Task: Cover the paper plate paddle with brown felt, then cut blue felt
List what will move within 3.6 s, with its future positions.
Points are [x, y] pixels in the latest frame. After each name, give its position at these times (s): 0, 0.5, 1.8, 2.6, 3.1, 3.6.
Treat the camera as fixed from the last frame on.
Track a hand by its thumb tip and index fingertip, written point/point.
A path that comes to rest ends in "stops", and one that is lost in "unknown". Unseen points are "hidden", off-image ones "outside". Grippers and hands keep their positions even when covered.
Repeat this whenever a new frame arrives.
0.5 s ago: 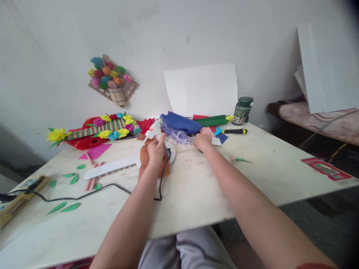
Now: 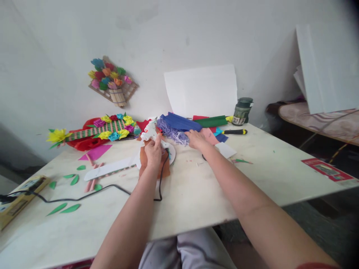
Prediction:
white hot glue gun: [151, 132] hidden [147, 134] [155, 132] [160, 131] [168, 127]
purple-blue yarn bundle: [173, 132] [167, 127] [165, 92] [173, 90] [200, 100] [263, 101]
right hand: [191, 141]/[185, 134] [174, 136]/[163, 130] [173, 97]/[172, 94] [185, 81]/[183, 87] [215, 84]/[210, 92] [252, 107]/[257, 100]

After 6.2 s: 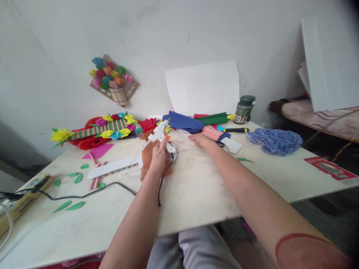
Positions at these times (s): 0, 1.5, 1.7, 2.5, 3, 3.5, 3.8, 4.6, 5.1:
white hot glue gun: hidden [162, 135] [163, 136] [162, 135] [157, 132] [170, 135] [173, 137] stops
right hand: [196, 141]/[188, 138] [204, 139]/[202, 139] unknown

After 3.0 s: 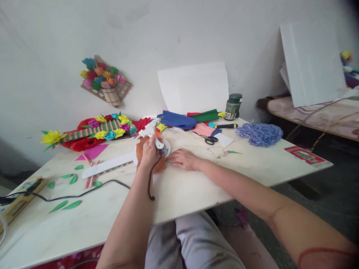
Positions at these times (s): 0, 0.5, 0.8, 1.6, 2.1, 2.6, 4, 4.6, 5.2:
white hot glue gun: [150, 130] [163, 132] [166, 134] [167, 132] [166, 132] [164, 134] [174, 136] [181, 136] [184, 137]
left hand: [154, 135]/[161, 141] [168, 138]/[170, 145] [171, 139]/[172, 147] [171, 139]/[173, 147] [170, 139]/[173, 147] [169, 139]/[171, 148] [175, 145]/[173, 148] [177, 145]/[174, 146] [149, 134]/[147, 149]
right hand: [173, 164]/[167, 162] [184, 158]/[179, 151] [204, 147]/[199, 142] [177, 143]/[178, 138] [172, 155]/[172, 149] [209, 143]/[206, 137] [171, 145]/[174, 149] [173, 140]/[174, 142] [183, 142]/[187, 142]

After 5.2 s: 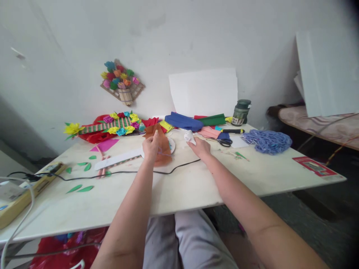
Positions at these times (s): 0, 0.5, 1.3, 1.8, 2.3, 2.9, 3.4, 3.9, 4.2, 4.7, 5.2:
white hot glue gun: [190, 137] [187, 145] [184, 150] stops
short purple yarn strand: hidden [156, 155] [156, 155] [154, 145] [158, 142] [210, 125] hidden hidden hidden hidden hidden
left hand: [158, 132]/[155, 145] [144, 137]/[143, 150] [129, 139]/[142, 151] [144, 134]/[155, 142] unknown
right hand: [189, 142]/[192, 142] [187, 148]/[192, 147] [161, 152]/[163, 155] [157, 149]/[158, 150] [157, 146]/[156, 145] [209, 128]/[208, 127] [246, 135]/[245, 133] [227, 130]/[224, 127] [181, 141]/[181, 141] [170, 145]/[172, 148] [170, 146]/[172, 146]

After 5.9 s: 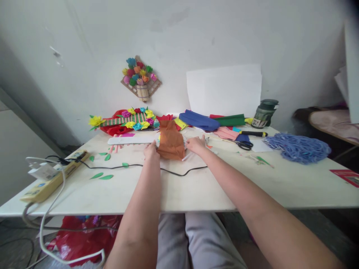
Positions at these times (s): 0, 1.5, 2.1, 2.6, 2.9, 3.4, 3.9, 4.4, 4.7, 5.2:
paper plate paddle with brown felt: [171, 141] [179, 131] [174, 130] [175, 131] [172, 131] [168, 133] [168, 137] [166, 137] [160, 135] [157, 134]
black-handled scissors: [243, 145] [243, 145] [240, 143] [238, 142] [243, 144] [217, 132] [189, 130] [191, 133] [191, 135] [190, 142]
left hand: [155, 141]/[153, 143] [170, 138]/[167, 136] [164, 138]/[161, 134] [165, 138]/[162, 135] [162, 138]/[159, 135] [157, 140]/[154, 138] [153, 142]/[152, 140] [151, 142]/[150, 140] [147, 142]/[145, 139] [145, 141]/[142, 138]
right hand: [186, 144]/[186, 145] [193, 133]/[194, 135] [234, 135]/[233, 136] [241, 143]/[238, 141] [241, 144]/[243, 142] [207, 131]/[212, 135] [182, 134]/[186, 132] [184, 137]/[187, 135] [186, 135]/[188, 137] [186, 141]/[188, 145]

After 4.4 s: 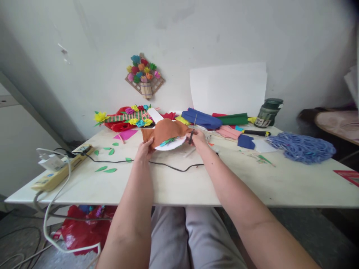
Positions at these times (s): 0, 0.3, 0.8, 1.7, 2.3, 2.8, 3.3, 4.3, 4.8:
paper plate paddle with brown felt: [168, 133] [163, 131] [160, 130] [163, 129] stops
black-handled scissors: [193, 130] [193, 131] [192, 138] [187, 137] [187, 137] [185, 135] stops
left hand: [154, 138]/[153, 136] [150, 138]/[148, 135] [148, 137]/[145, 134] [151, 137]/[149, 133] stops
right hand: [187, 134]/[190, 132] [188, 131]/[191, 133] [189, 137]/[190, 141] [181, 140]/[187, 142] [181, 140]/[186, 141] [183, 140]/[186, 140] [184, 139]/[185, 139] [184, 139]/[187, 137] [183, 139]/[188, 136]

